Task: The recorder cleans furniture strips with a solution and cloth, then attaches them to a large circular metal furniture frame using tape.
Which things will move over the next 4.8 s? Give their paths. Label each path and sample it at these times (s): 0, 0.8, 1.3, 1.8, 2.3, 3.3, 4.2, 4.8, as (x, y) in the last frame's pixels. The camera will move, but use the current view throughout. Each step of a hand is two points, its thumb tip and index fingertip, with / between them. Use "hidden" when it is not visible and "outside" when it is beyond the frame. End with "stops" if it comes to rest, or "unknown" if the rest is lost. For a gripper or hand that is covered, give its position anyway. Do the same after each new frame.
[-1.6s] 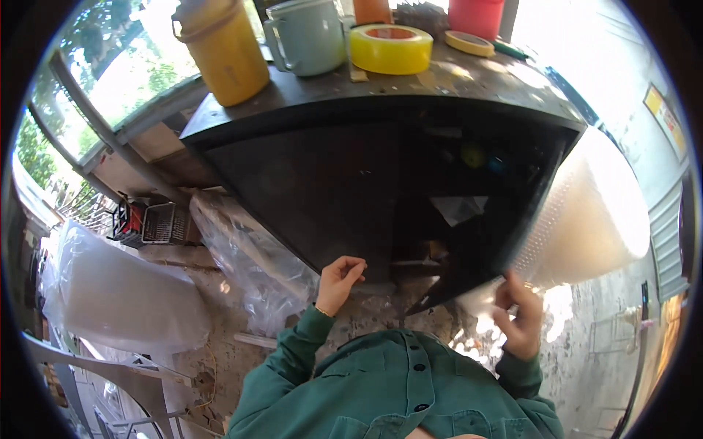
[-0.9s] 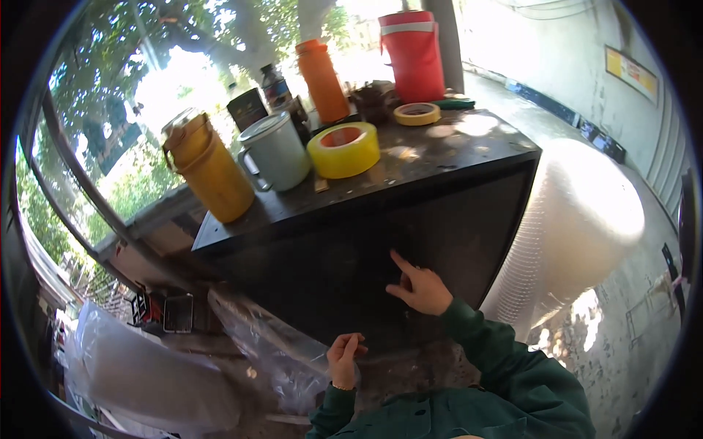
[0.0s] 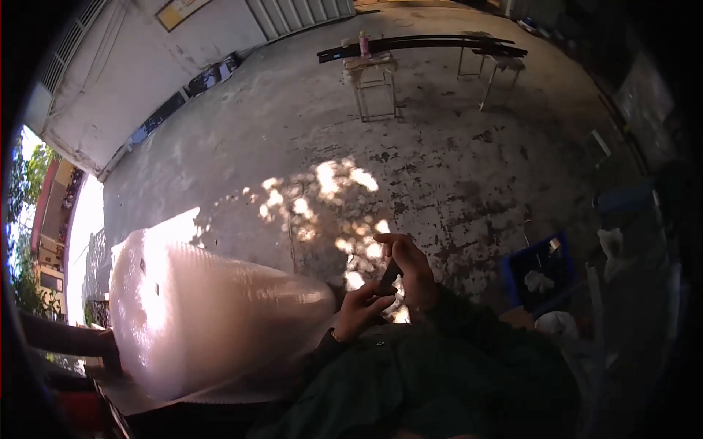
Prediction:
small metal scraper blade: (389, 275) (431, 122) (465, 84) (469, 52) (496, 33) (505, 39) (521, 58) (527, 61)
left hand: (390, 300)/(391, 294) (413, 125)/(412, 127) (463, 83)/(460, 83) (461, 47)/(460, 49) (468, 26)/(467, 27) (475, 49)/(472, 46) (480, 52)/(487, 51) (472, 48)/(464, 47)
right hand: (398, 242)/(378, 240) (435, 113)/(440, 106) (470, 86)/(470, 88) (475, 54)/(476, 55) (496, 32)/(494, 32) (505, 38)/(504, 41) (520, 57)/(520, 58) (527, 60)/(526, 59)

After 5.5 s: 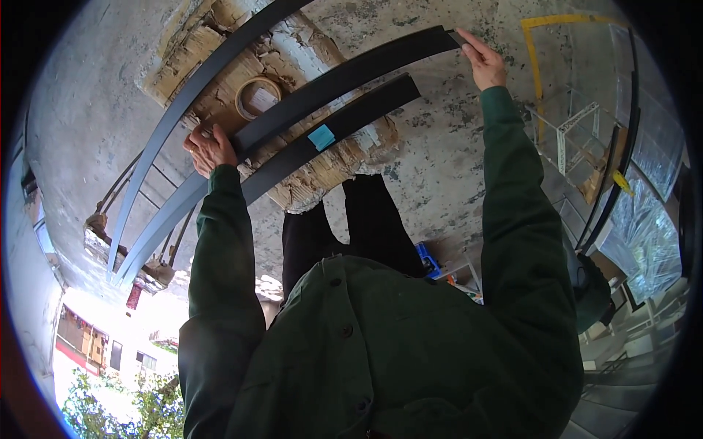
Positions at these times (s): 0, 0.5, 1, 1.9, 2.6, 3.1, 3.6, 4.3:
small metal scraper blade: (459, 40) (481, 32) (318, 72) hidden hidden hidden hidden hidden
long black strip: (242, 143) (242, 143) (242, 143) (194, 161) (182, 117) (172, 130) (117, 230) (323, 334)
long black strip: (181, 102) (181, 102) (181, 102) (181, 102) (197, 101) (188, 112) hidden hidden
left hand: (216, 124)/(199, 125) (221, 120)/(205, 122) (215, 129)/(194, 132) (151, 211)/(161, 200) (141, 176)/(155, 189) (120, 201)/(131, 181) (147, 363)/(132, 327) (359, 400)/(347, 383)
right hand: (465, 46)/(460, 32) (480, 40)/(481, 24) (323, 77)/(313, 69) (312, 83)/(288, 64) (297, 17)/outside (323, 4)/outside outside (198, 289)/(178, 291)

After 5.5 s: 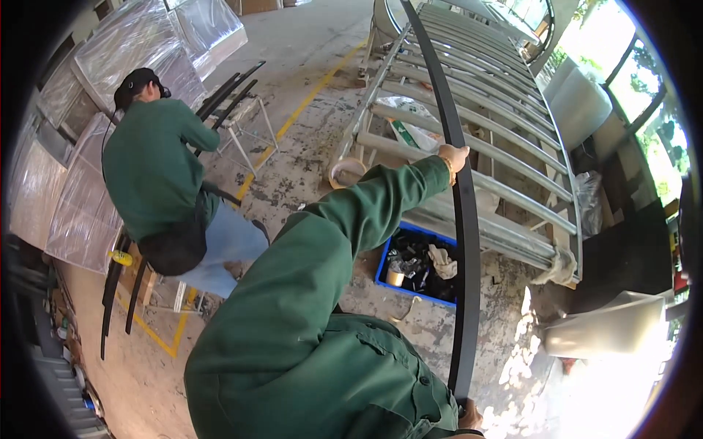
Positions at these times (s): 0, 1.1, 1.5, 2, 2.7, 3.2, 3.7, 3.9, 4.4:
long black strip: (454, 137) (427, 82) (425, 68) (414, 50) (408, 61) (407, 78) (402, 90) stops
roll of beige tape: (348, 175) (348, 175) (348, 175) (348, 175) hidden hidden hidden (345, 216) (424, 235)
left hand: (468, 147)/(464, 156) (435, 88)/(434, 95) (438, 78)/(437, 82) (424, 56)/(423, 60) (407, 46)/(418, 46) (404, 60)/(415, 60) (401, 63)/(413, 63) stops
right hand: (452, 403)/(463, 397) (394, 236)/(412, 233) (389, 166)/(404, 165) (385, 123)/(399, 118) (381, 118)/(397, 121) (342, 141)/(333, 150) (338, 232)/(332, 244) (322, 246)/(315, 257) (413, 256)/(410, 269)

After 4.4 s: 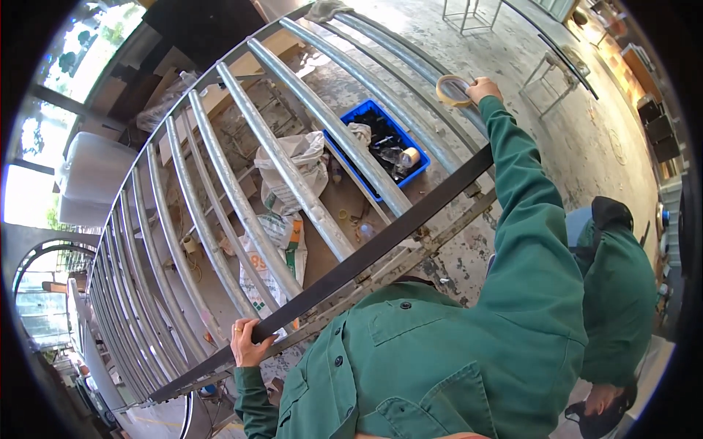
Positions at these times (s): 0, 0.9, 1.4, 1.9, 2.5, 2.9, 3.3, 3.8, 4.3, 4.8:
small metal scraper blade: hidden hidden (522, 130) (512, 139) (507, 137) (506, 138) (506, 137) (503, 141) (489, 155) (470, 175)
long black strip: (313, 294) (311, 304) (332, 281) (333, 275) (336, 273) (334, 276) (335, 274) (334, 275) (330, 278) (319, 286)
roll of beige tape: (455, 91) (435, 63) stops
left hand: (273, 337)/(258, 324) (277, 335)/(259, 322) (292, 321)/(297, 312) (295, 321)/(290, 307) stops
right hand: (470, 89)/(474, 86) (447, 61)/(461, 68) (523, 132)/(520, 128) (515, 144)/(510, 134) (511, 139)/(505, 131) (511, 140)/(505, 131) (512, 142)/(506, 133) (509, 145)/(504, 136) (495, 161)/(489, 149) (476, 181)/(470, 170)

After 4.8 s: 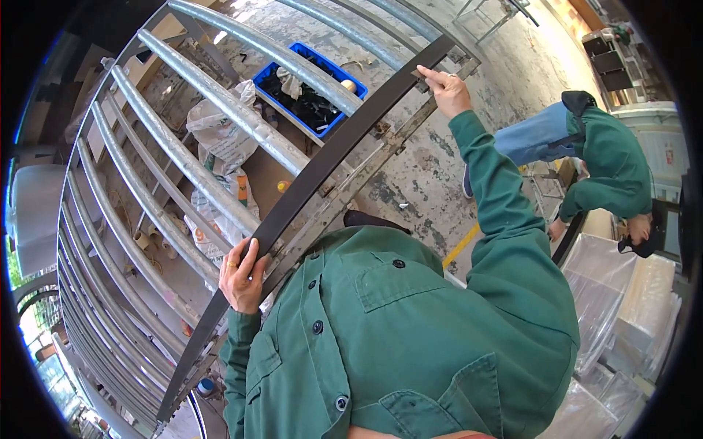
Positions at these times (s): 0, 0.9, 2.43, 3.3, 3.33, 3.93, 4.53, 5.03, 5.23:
small metal scraper blade: (420, 75) (448, 43) (384, 98) (359, 120) (372, 110) (379, 103) (309, 177) (281, 211) (265, 232)
long black strip: (280, 216) (279, 216) (276, 219) (251, 254) (253, 253) (264, 234) (243, 264) (229, 285) (228, 285)
left hand: (263, 260)/(255, 242) (265, 260)/(255, 242) (264, 256)/(256, 240) (267, 266)/(237, 242) (265, 272)/(234, 245) (181, 313)/(179, 310) stops
right hand: (427, 80)/(419, 69) (450, 45)/(446, 37) (394, 103)/(383, 93) (365, 126)/(354, 117) (377, 112)/(369, 103) (389, 106)/(381, 95) (322, 178)/(308, 169) (294, 212)/(279, 203) (284, 238)/(262, 227)

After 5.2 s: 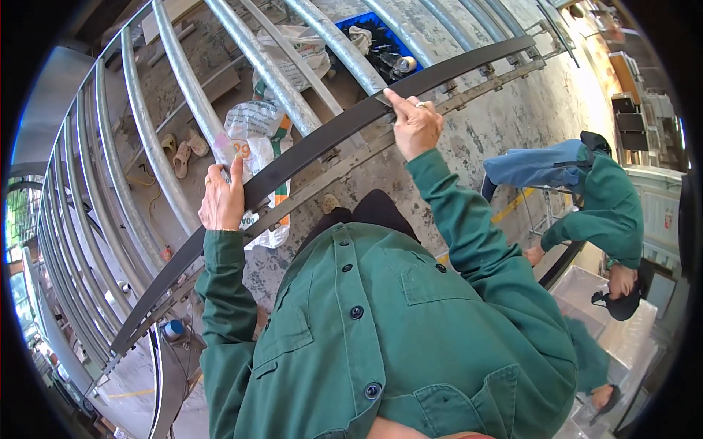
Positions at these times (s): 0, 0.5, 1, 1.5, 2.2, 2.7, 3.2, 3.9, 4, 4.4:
small metal scraper blade: (384, 100) (327, 131) (364, 98) (339, 128) (258, 182) (248, 190) (181, 262) (212, 220) (209, 224) (193, 240)
long black strip: (308, 149) (284, 160) (277, 150) (274, 168) (231, 205) (219, 216) (205, 236) (197, 221) (198, 222) (177, 257)
left hand: (237, 159)/(220, 171) (239, 155)/(217, 156) (136, 264)/(130, 258) (147, 256)/(138, 244) (151, 253)/(141, 240) (126, 284)/(122, 273) (128, 284)/(122, 272) (111, 343)/(108, 345) (112, 340)/(110, 340) (128, 347)/(114, 338)
right hand: (399, 113)/(386, 93) (345, 138)/(330, 122) (372, 103)/(365, 88) (345, 136)/(338, 118) (267, 186)/(259, 172) (260, 198)/(248, 183) (196, 271)/(179, 259) (217, 225)/(209, 211) (214, 228)/(206, 215) (198, 244)/(188, 233)

